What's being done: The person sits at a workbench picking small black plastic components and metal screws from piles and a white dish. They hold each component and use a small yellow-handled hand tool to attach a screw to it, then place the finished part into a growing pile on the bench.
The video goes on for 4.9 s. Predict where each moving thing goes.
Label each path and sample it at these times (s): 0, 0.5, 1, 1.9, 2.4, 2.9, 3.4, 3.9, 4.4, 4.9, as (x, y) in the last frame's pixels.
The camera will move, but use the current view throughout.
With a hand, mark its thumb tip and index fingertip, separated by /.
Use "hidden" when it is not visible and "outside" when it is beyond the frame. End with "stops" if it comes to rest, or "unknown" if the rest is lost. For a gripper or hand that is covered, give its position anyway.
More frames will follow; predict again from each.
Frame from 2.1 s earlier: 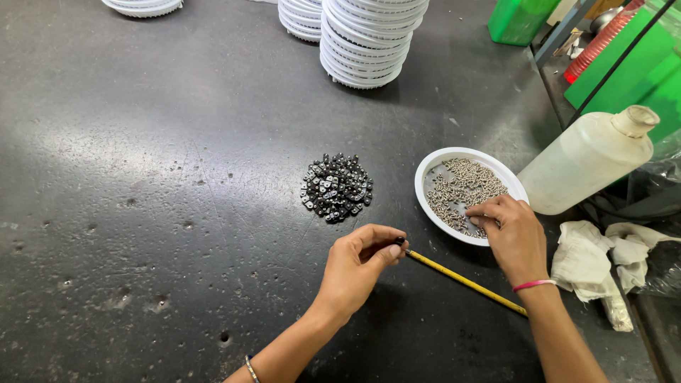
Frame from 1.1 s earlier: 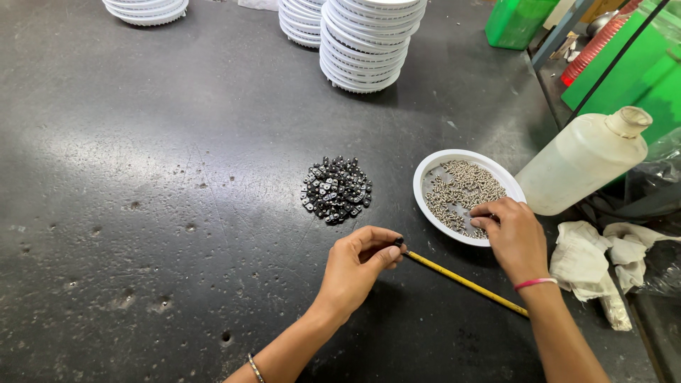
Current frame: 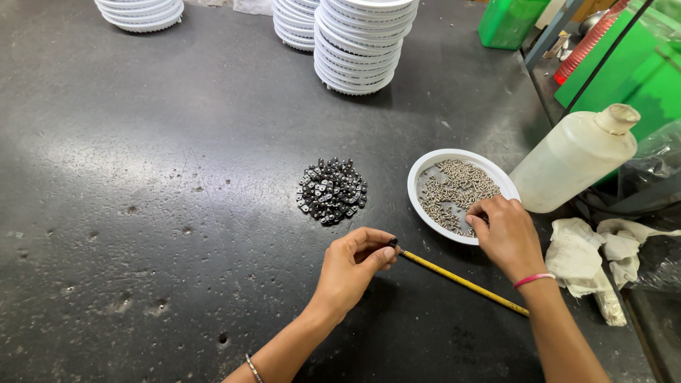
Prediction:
yellow-handled hand tool: (476, 288) (476, 288) (476, 288) (476, 288) (476, 288) (458, 270) (478, 273) stops
small black plastic component: (394, 243) (393, 241) (400, 242) (404, 252) (395, 239) (358, 212) (370, 232) (369, 240) (370, 247) (370, 251)
left hand: (391, 250)/(395, 241) (390, 249)/(394, 240) (396, 249)/(395, 243) (401, 262)/(398, 257) (392, 246)/(386, 244) (357, 220)/(356, 203) (366, 237)/(368, 229) (368, 245)/(369, 237) (369, 251)/(370, 243) (370, 256)/(371, 247)
right hand: (471, 218)/(472, 215) (466, 208)/(469, 204) (414, 244)/(413, 234) (417, 254)/(409, 249) (413, 248)/(410, 238) (417, 250)/(424, 244) (425, 263)/(426, 246) (418, 264)/(420, 252) (418, 267)/(420, 257) (419, 270)/(415, 258)

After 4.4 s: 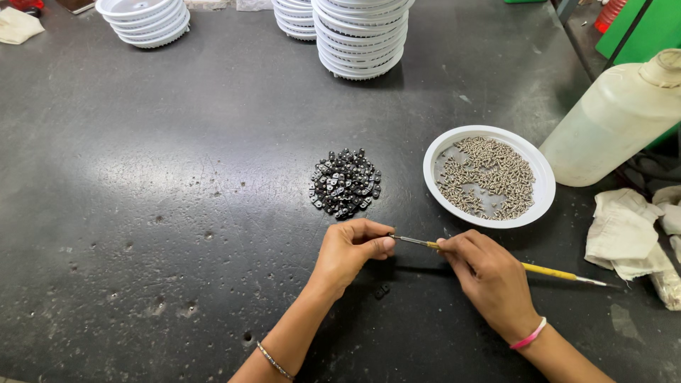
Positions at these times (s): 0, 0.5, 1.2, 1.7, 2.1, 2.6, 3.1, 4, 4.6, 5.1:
yellow-handled hand tool: (500, 261) (502, 264) (500, 259) (499, 256) (495, 255) (494, 254) (495, 257) (480, 264) (472, 290) (459, 282)
small black plastic component: (390, 236) (392, 240) (392, 240) (392, 239) (392, 238) (392, 239) (392, 238) (369, 203) hidden hidden
left hand: (390, 241)/(391, 232) (392, 246)/(393, 236) (390, 246)/(392, 236) (390, 244)/(392, 235) (391, 244)/(393, 235) (391, 244)/(392, 235) (392, 244)/(393, 235) (365, 213)/(365, 197) (387, 252)/(381, 240) (390, 292)/(390, 276)
right hand: (442, 254)/(443, 244) (443, 258)/(439, 245) (446, 255)/(449, 244) (447, 253)/(448, 243) (444, 252)/(449, 241) (445, 249)/(448, 241) (444, 248)/(446, 241) (450, 255)/(437, 238) (436, 257)/(438, 243) (485, 208)/(483, 198)

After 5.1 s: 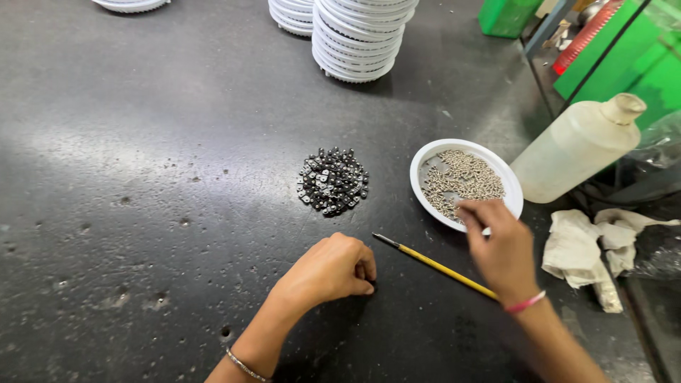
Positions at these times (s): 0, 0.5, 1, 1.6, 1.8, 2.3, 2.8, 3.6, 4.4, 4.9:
small black plastic component: (372, 285) (382, 241) (390, 234) (397, 240) (397, 241) (400, 248) (386, 232) (392, 227) (401, 237) (404, 247)
left hand: (367, 292)/(367, 277) (379, 249)/(379, 244) (385, 241)/(387, 232) (393, 247)/(390, 244) (394, 249)/(392, 245) (396, 253)/(395, 245) (379, 228)/(378, 227) (387, 233)/(391, 228) (398, 244)/(396, 240) (398, 250)/(398, 244)
right hand: (462, 216)/(460, 207) (468, 210)/(465, 201) (429, 227)/(425, 221) (412, 242)/(411, 236) (409, 245)/(408, 238) (414, 247)/(406, 242) (472, 209)/(468, 200) (446, 213)/(444, 202) (411, 241)/(411, 235) (420, 249)/(409, 238)

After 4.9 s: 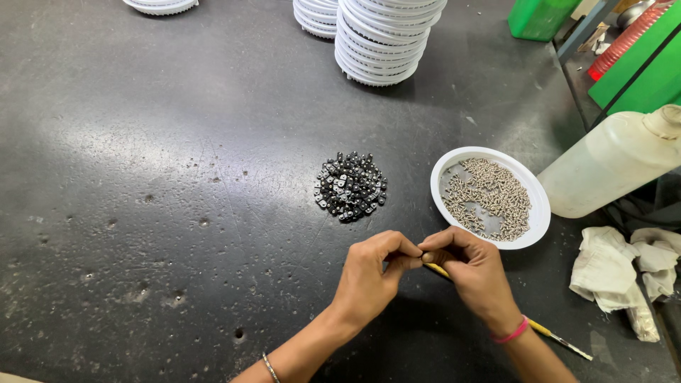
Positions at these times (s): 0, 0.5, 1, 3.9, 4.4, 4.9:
handful of black plastic components: hidden hidden hidden hidden outside (579, 241)
left hand: (415, 259)/(415, 253) (340, 193)/(331, 172) (331, 196)/(319, 175) (388, 217)/(384, 197) (371, 219)/(367, 200) (371, 204)/(369, 192)
right hand: (437, 258)/(426, 246) (425, 242)/(421, 231) (424, 237)/(422, 228) unknown

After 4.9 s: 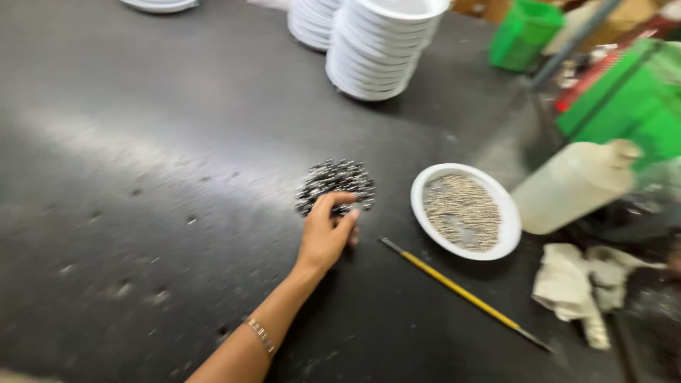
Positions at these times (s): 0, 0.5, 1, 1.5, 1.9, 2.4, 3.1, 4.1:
handful of black plastic components: (543, 256) (334, 289) (331, 289) (345, 292) (345, 292) (345, 292) (345, 292) (320, 283)
pile of black components with screws: (335, 186) (335, 186) (335, 186) (335, 186) (340, 186) (341, 172) (338, 176) (338, 176)
left hand: (355, 212)/(354, 200) (318, 182)/(317, 175) (314, 183)/(313, 175) (304, 191)/(304, 183) (357, 216)/(320, 159) (373, 175)/(348, 139) (303, 170)/(295, 165) (336, 185)/(346, 202)

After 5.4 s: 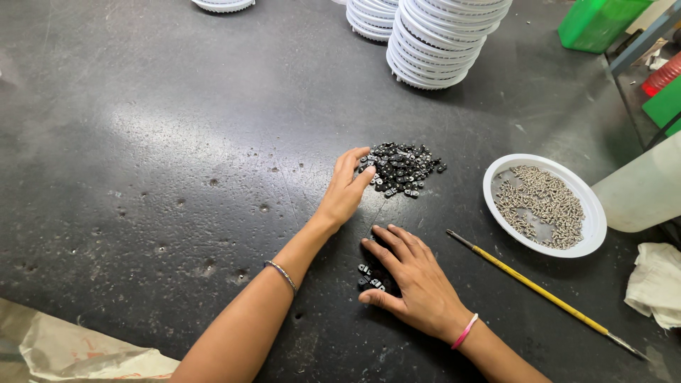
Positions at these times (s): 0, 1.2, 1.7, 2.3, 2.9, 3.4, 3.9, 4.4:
small black plastic component: hidden hidden hidden hidden (398, 239) (417, 221) (453, 244) (460, 253)
handful of black plastic components: (380, 271) (394, 276) stops
white dish of metal screws: (545, 205) (533, 211) (525, 215) stops
left hand: (372, 169)/(368, 147) (411, 202)/(416, 215) (404, 230)/(406, 226) (389, 243)/(387, 234) (394, 237)/(395, 229) (415, 229)/(410, 222) (448, 250)/(447, 241) (456, 258)/(457, 249)
right hand: (360, 299)/(368, 240) (480, 235)/(494, 228) (536, 220)/(535, 211) (523, 221)/(521, 212) (509, 225)/(507, 220) (509, 221)/(505, 215) (471, 253)/(473, 245) (466, 256)/(469, 249)

